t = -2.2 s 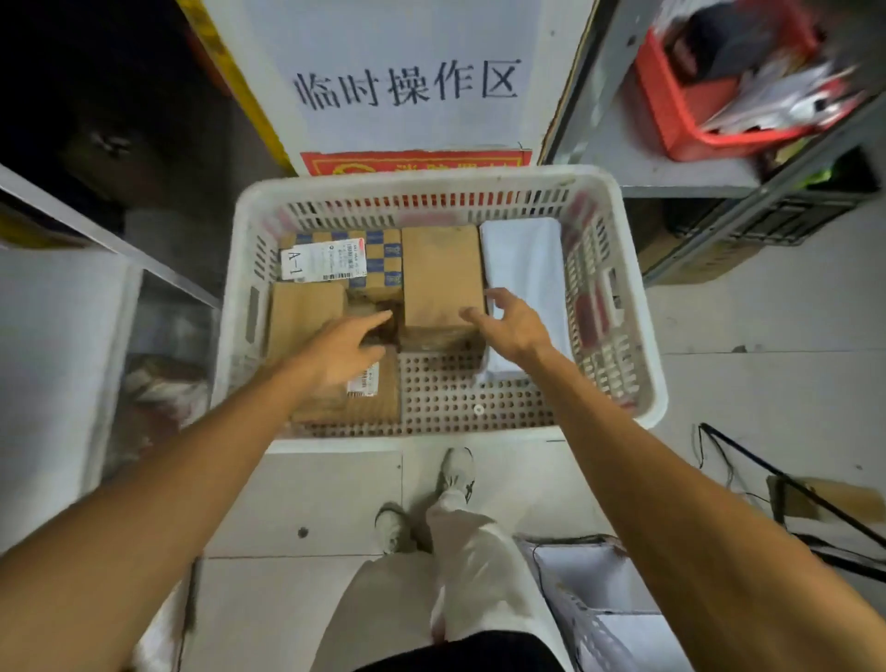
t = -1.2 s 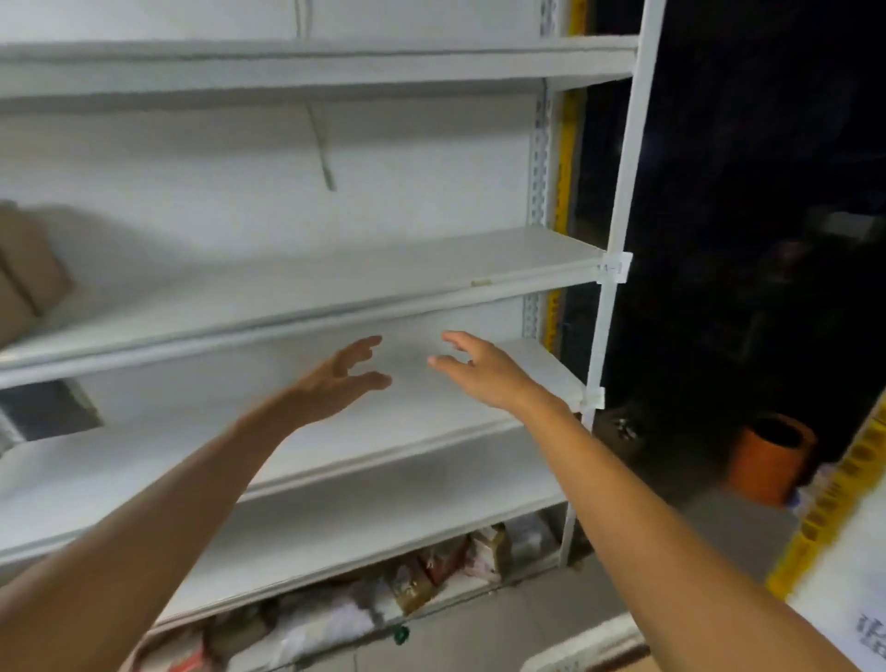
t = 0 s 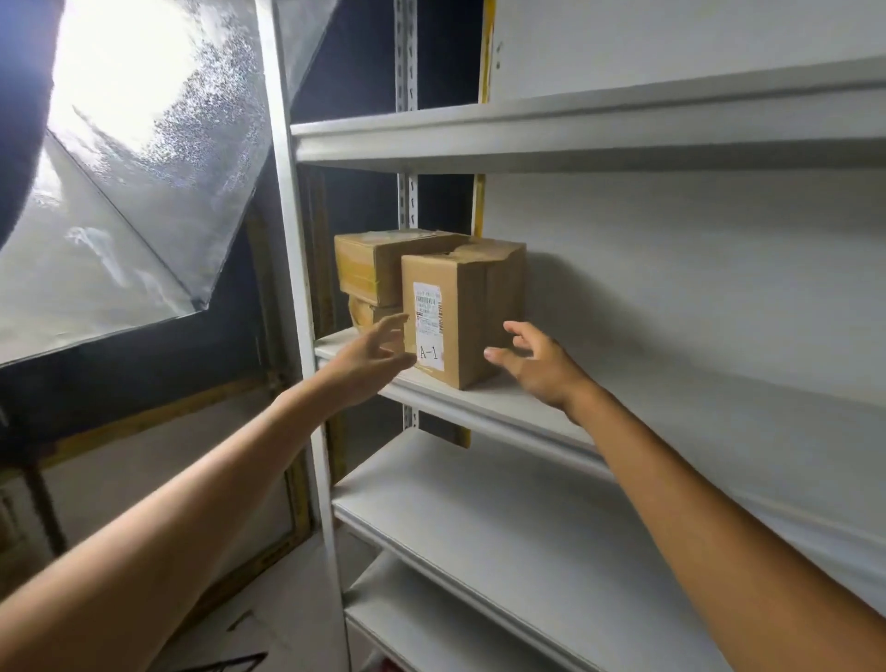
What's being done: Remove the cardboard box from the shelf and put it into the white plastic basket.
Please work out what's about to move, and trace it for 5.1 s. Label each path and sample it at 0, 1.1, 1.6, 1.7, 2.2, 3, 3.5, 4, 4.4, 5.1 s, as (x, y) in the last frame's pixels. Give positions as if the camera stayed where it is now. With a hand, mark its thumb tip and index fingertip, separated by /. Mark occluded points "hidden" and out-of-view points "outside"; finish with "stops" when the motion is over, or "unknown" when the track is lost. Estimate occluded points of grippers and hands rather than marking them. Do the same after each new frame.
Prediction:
cardboard box with A-1 shipping label: (450, 319) (488, 330) (587, 343) (630, 346) outside hidden hidden hidden hidden hidden
left hand: (421, 350)/(412, 310) (463, 333)/(440, 299) (538, 343)/(518, 300) (587, 350)/(566, 306) outside unknown
right hand: (484, 350)/(501, 322) (495, 343)/(511, 315) (580, 350)/(609, 331) (634, 351)/(669, 332) outside unknown

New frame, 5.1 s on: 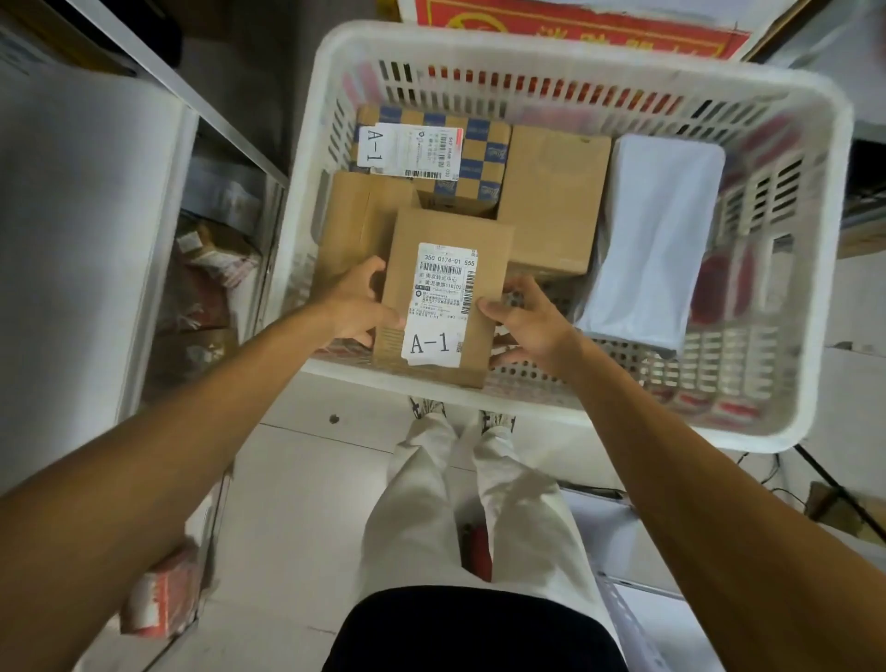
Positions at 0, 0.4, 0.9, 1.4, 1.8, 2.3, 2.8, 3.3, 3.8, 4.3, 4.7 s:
cardboard box with A-1 shipping label: (443, 295) (457, 295) (468, 289) (521, 308) (546, 298) (532, 295) (514, 329) (514, 329) hidden hidden hidden
left hand: (401, 327)/(396, 276) (426, 305)/(413, 282) (445, 240)/(424, 240) (500, 311)/(479, 274) (501, 324)/(493, 247) (494, 327)/(503, 277) (443, 211)/(448, 144) unknown
right hand: (478, 304)/(491, 293) (481, 307)/(508, 272) (519, 258)/(517, 266) (541, 285)/(562, 296) (549, 301)/(571, 297) (550, 314)/(557, 294) (510, 208)/(541, 165) unknown

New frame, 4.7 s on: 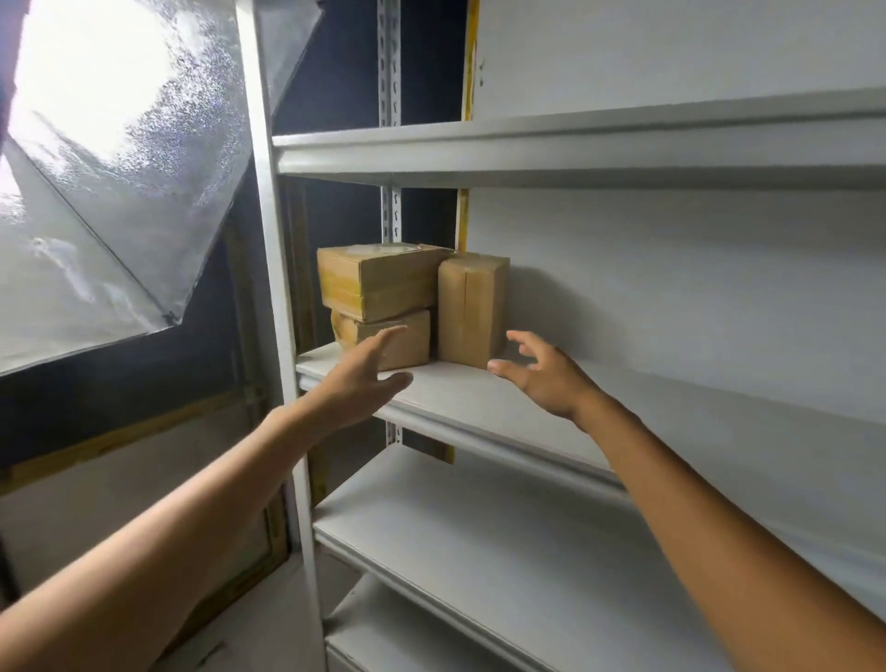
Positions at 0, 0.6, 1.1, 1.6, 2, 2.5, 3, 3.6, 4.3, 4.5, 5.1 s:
cardboard box with yellow tape and slanted label: (381, 280) (381, 280) (366, 280) (359, 275) (357, 273) (364, 294) (473, 304) (838, 412) hidden hidden hidden
left hand: (412, 375)/(406, 324) (338, 270)/(325, 244) (339, 271)/(335, 249) (329, 252)/(336, 257) (327, 263)/(334, 253) (332, 292)/(344, 273) (433, 301)/(443, 307) (742, 416)/(729, 392) outside unknown
right hand: (488, 360)/(504, 328) (395, 279)/(408, 268) (393, 254)/(420, 268) (394, 262)/(406, 268) (376, 274)/(403, 268) (385, 294)/(408, 284) (500, 324)/(527, 305) outside unknown

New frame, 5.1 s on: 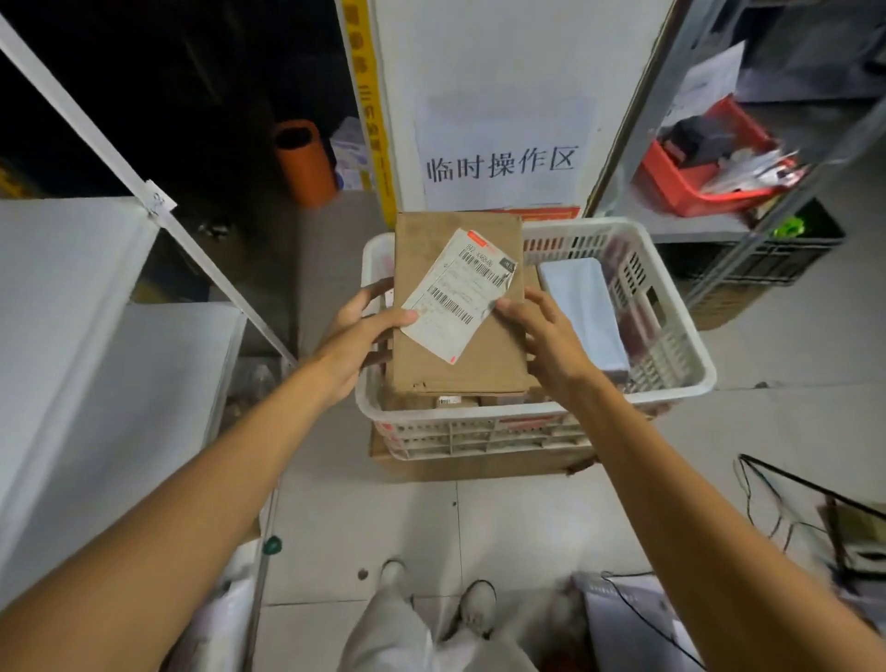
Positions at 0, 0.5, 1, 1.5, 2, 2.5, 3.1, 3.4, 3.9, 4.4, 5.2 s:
cardboard box with yellow tape and slanted label: (460, 303) (474, 285) (491, 277) (500, 272) (499, 275) (486, 257) stops
left hand: (413, 314)/(404, 282) (445, 297)/(441, 280) (486, 289)/(465, 280) (489, 289)/(473, 267) (478, 293)/(472, 281) (389, 239)/(394, 237) outside unknown
right hand: (494, 303)/(503, 295) (499, 275)/(503, 277) (511, 271)/(513, 275) (512, 275)/(515, 269) (516, 280)/(526, 281) (418, 217)/(426, 220) outside unknown

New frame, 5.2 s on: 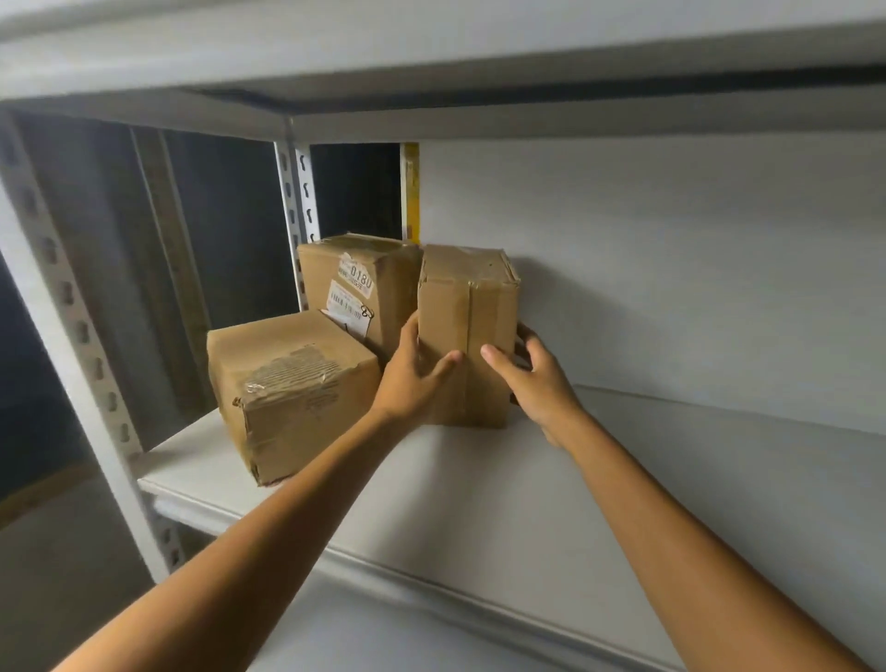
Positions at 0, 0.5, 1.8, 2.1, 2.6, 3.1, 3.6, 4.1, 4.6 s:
narrow taped cardboard box: (467, 337) (665, 386) hidden hidden hidden hidden hidden hidden hidden
left hand: (461, 352)/(430, 310) (645, 382)/(604, 327) unknown
right hand: (479, 343)/(499, 317) (684, 395)/(699, 359) unknown

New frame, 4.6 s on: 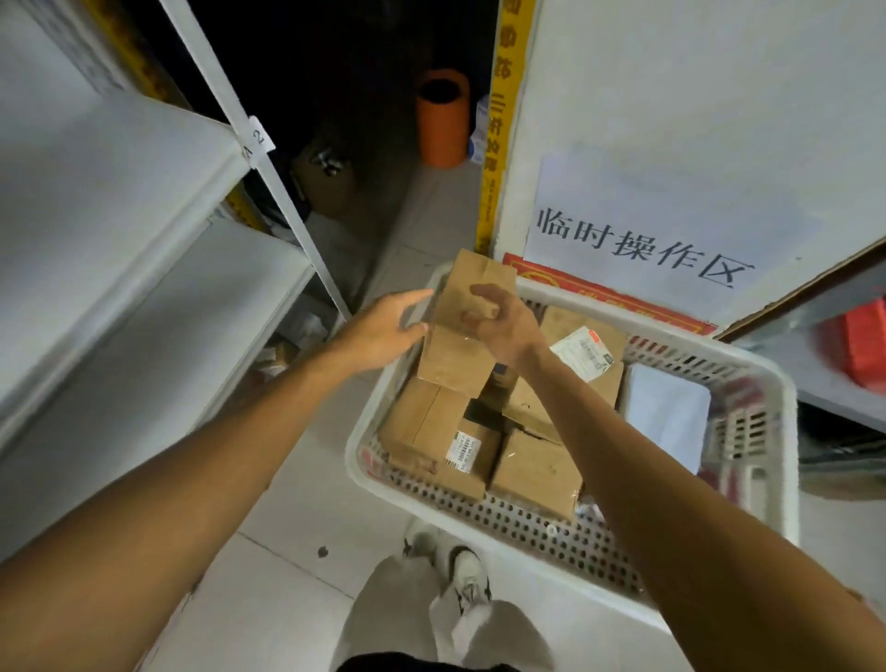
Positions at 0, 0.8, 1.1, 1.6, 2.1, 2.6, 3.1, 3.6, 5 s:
right hand: (457, 316)/(464, 291) outside unknown

